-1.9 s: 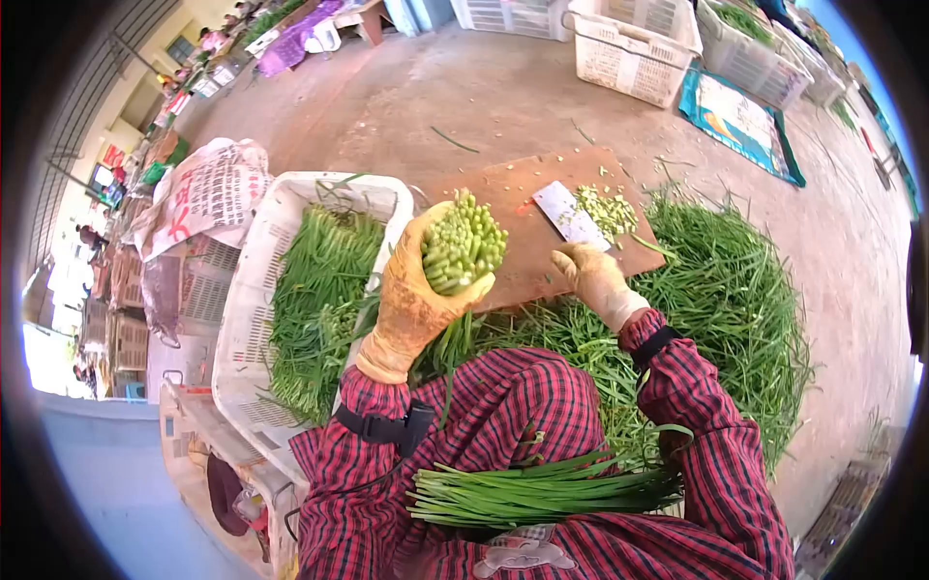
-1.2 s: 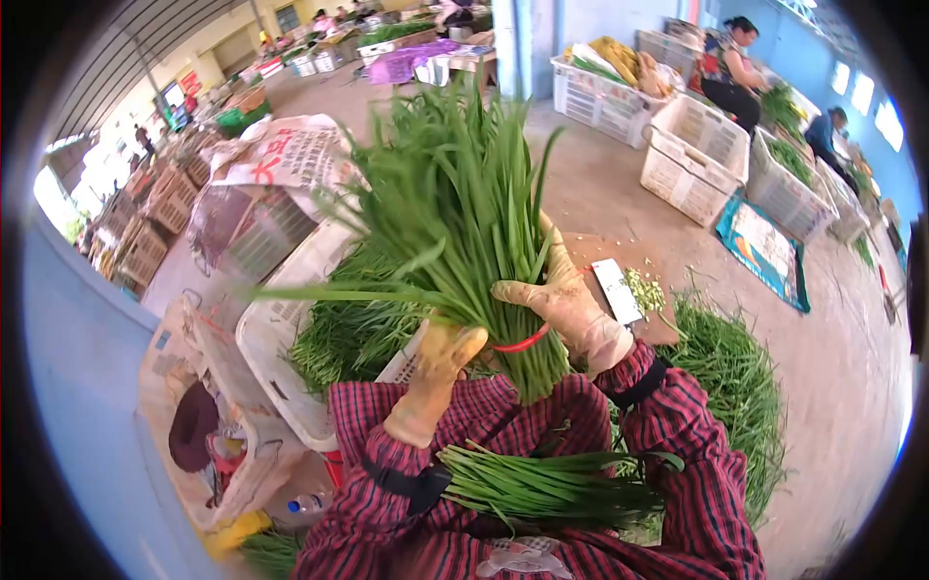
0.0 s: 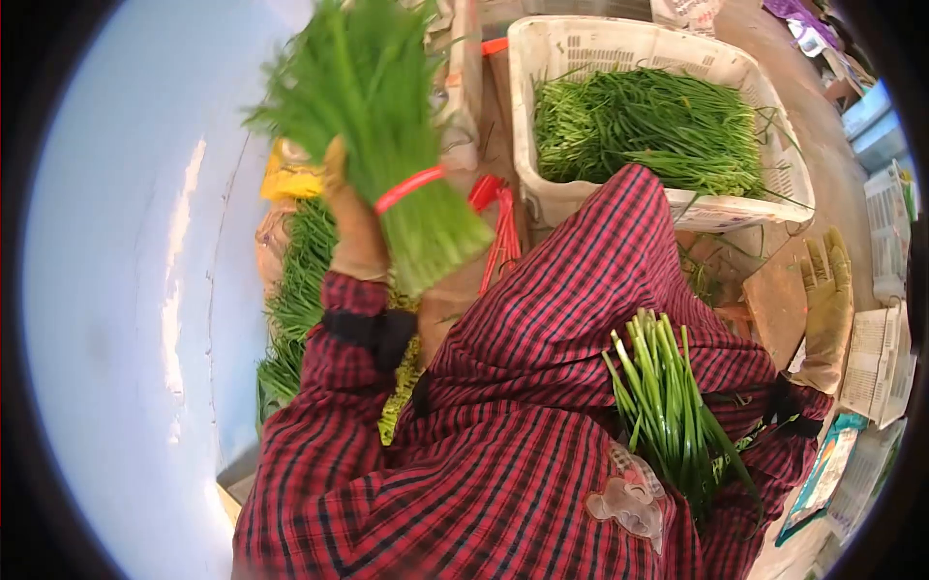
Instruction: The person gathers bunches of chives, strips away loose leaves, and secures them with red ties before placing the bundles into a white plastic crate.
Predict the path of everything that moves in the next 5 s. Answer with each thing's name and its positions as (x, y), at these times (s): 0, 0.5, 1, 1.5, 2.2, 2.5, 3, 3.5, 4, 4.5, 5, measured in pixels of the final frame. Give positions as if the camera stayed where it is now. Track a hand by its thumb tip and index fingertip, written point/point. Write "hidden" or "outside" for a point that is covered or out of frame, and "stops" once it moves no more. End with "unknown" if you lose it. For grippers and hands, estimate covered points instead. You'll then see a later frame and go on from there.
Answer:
chive bundle tied with red band: (385, 145) (280, 338) (332, 328) (342, 281) (342, 281) (342, 281) (342, 281) (342, 281) hidden hidden hidden
small bunch of chives: (671, 413) (671, 413) (671, 413) (671, 413) (671, 413) (671, 413) (671, 413) (664, 398) (706, 404) (773, 469) (782, 424)
red tie strip: hidden hidden hidden hidden (491, 262) (485, 267) (477, 256) (450, 174) (619, 87) (828, 270) (818, 324)
left hand: (333, 143)/(348, 125) (260, 337)/(269, 337) (337, 292)/(316, 284) (480, 268)/(473, 264) (493, 265)/(483, 269) (486, 274)/(480, 278) (475, 263)/(470, 268) (451, 232)/(453, 223) (594, 168)/(601, 142) (811, 266)/(817, 261) (815, 361)/(822, 344)
right hand: (842, 258)/(834, 232) (837, 248)/(823, 225) (806, 248)/(794, 231) (792, 268)/(782, 261) (764, 266)/(755, 263) (747, 273)/(737, 265) (731, 387)/(752, 347) (659, 426)/(720, 376) (703, 425)/(734, 382) (795, 470)/(791, 450) (809, 413)/(803, 396)

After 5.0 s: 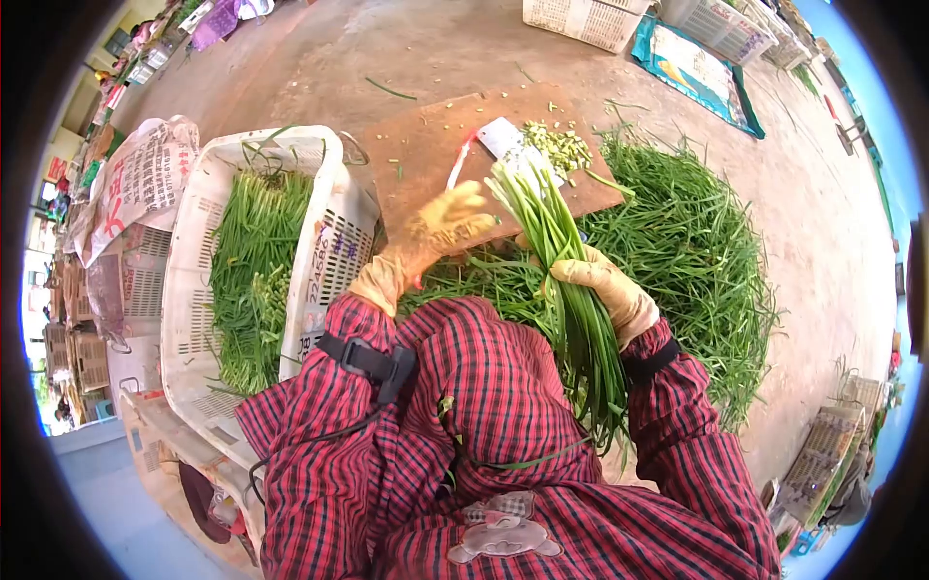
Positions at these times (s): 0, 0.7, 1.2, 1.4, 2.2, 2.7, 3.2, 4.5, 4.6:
small bunch of chives: (573, 283) (561, 325) (535, 272) (539, 247) (462, 187) (468, 186) (481, 194) stops
red tie strip: (457, 171) (467, 266) (502, 160) (470, 198) (448, 198) (439, 218) stops
large bunch of loose chives: hidden hidden hidden hidden (269, 321) (269, 321) (271, 321) (245, 328) (215, 346)
left hand: (488, 222)/(477, 182) (624, 290)/(620, 233) (506, 190)/(517, 178) (423, 158)/(430, 145) (434, 213)/(428, 207) (238, 350)/(188, 282) (272, 330)/(254, 261) (228, 322)/(218, 300) (188, 345)/(184, 319)
right hand: (558, 266)/(535, 256) (571, 317)/(547, 223) (532, 318)/(555, 246) (551, 285)/(554, 248) (457, 208)/(465, 166) (463, 224)/(470, 159) (474, 232)/(471, 180) (505, 229)/(506, 194) (511, 230)/(512, 195)

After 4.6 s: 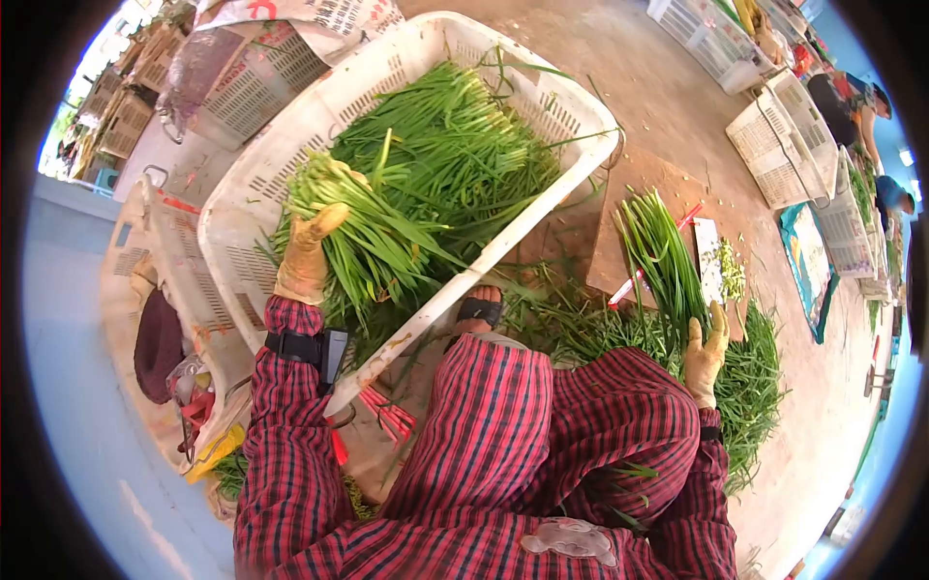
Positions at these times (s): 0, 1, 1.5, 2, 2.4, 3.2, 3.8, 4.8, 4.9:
large bunch of loose chives: (356, 229) (441, 383) (361, 283) (373, 225) (803, 406) (780, 406) (734, 464) (722, 438) (718, 444)
left hand: (342, 209)/(346, 170) (443, 509)/(414, 381) (230, 312)/(244, 160) (111, 214)/(197, 8) (773, 544)/(808, 535) (700, 549)/(720, 551) (805, 472)/(804, 452) (746, 482)/(752, 449) (745, 480)/(754, 447)
right hand: (695, 324)/(715, 302) (854, 284)/(843, 255) (734, 259)/(732, 254) (773, 279)/(753, 271) (817, 431)/(773, 444) (743, 493)/(740, 479) (699, 530)/(724, 482) (711, 523)/(711, 477) (721, 520)/(726, 475)

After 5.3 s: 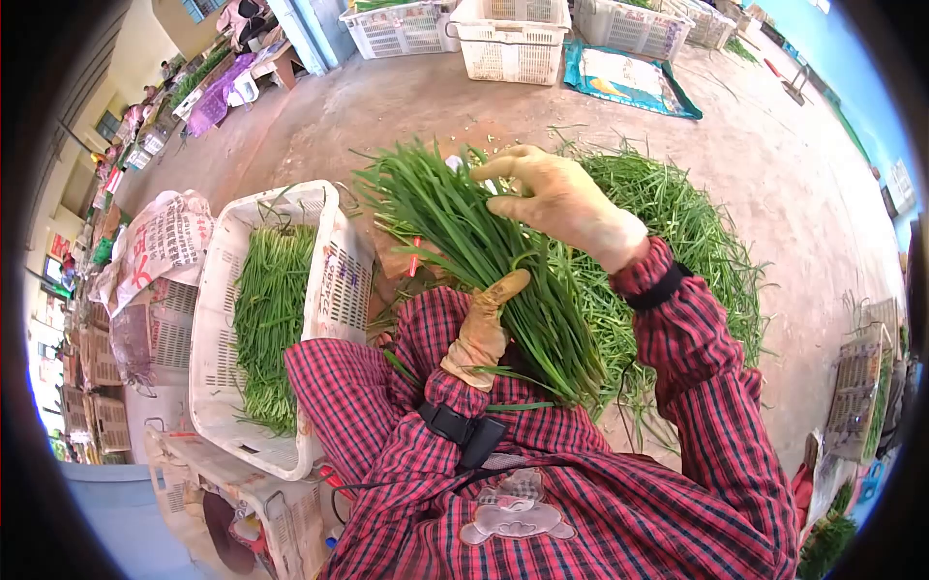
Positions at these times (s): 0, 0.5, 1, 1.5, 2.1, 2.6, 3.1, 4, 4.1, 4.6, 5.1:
large bunch of loose chives: (493, 268) (512, 256) (521, 266) (534, 289) (529, 281) (472, 250) (507, 258) (506, 242) (484, 235) (536, 222) (502, 244)
left hand: (514, 273)/(528, 259) (528, 292)/(535, 261) (537, 283)/(548, 259) (523, 262)/(539, 253) (530, 270)/(547, 255) (511, 263)/(505, 236) (503, 207)/(511, 195) (375, 137)/(388, 192) (317, 147)/(343, 200) (456, 161)/(474, 153) (392, 173)/(416, 177)
right hand: (500, 198)/(484, 175) (514, 143)/(506, 144) outside (872, 309)/(861, 298) (681, 402)/(687, 379) (519, 320)/(529, 246) (538, 333)/(527, 282) (644, 244)/(634, 248) (649, 257)/(645, 256) (626, 255)/(610, 242) (611, 291)/(599, 281)

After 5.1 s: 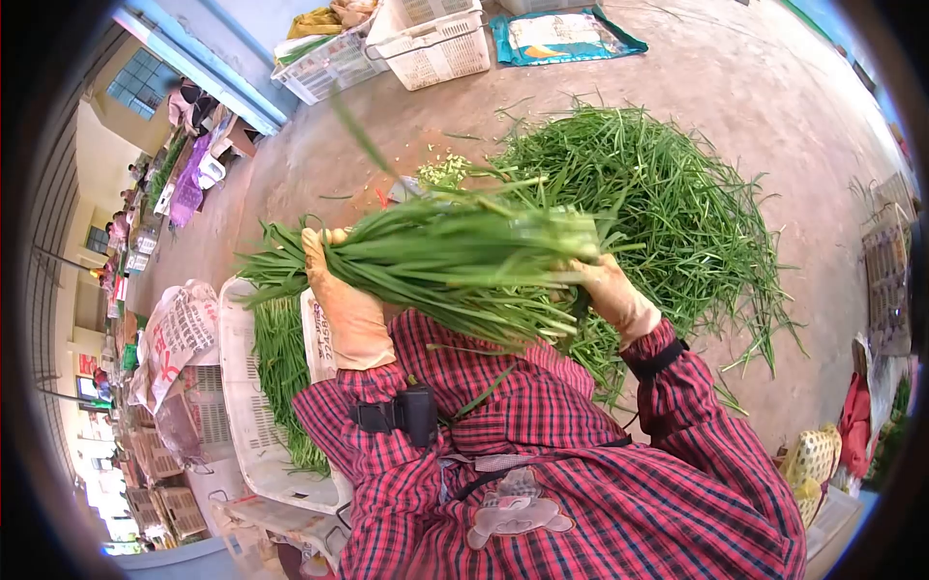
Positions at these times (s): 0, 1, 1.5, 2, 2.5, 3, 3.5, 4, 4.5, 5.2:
large bunch of loose chives: (428, 261) (406, 297) (408, 297) (410, 280) (402, 297) (397, 297) (398, 306) (375, 315) (381, 335) (412, 368)
left hand: (307, 236)/(329, 230) (304, 283)/(330, 316) (291, 297)/(321, 324) (301, 280)/(313, 267) (289, 289)/(311, 311) (283, 296)/(304, 303) (274, 313)/(292, 334) (262, 320)/(281, 337) (248, 332)/(281, 361) (245, 357)/(288, 392)
right hand: (560, 269)/(549, 262) (531, 289)/(531, 267) (570, 257)/(573, 244) (519, 244)/(507, 230) (600, 245)/(594, 258) (529, 234)/(521, 235) (546, 293)/(531, 279) (592, 258)/(580, 256) (511, 265)/(508, 253) (408, 214)/(406, 210)

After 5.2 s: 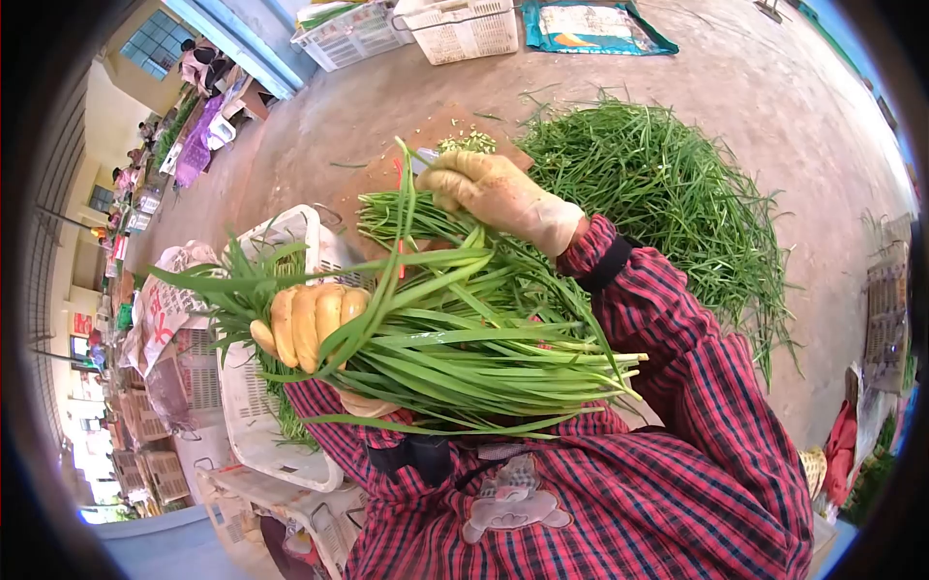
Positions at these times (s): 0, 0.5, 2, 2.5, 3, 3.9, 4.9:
large bunch of loose chives: (428, 348) (421, 345) (403, 355) (411, 360) (417, 362) (424, 358) (424, 357)
left hand: (247, 325)/(292, 366) (250, 338)/(289, 373) (242, 381)/(279, 404) (251, 377)/(284, 403) stops
right hand: (435, 184)/(430, 181) (513, 221)/(487, 231) (596, 148)/(577, 152) (530, 250)/(510, 204) (564, 221)/(546, 224) (531, 280)/(510, 264) (531, 301)/(515, 299)

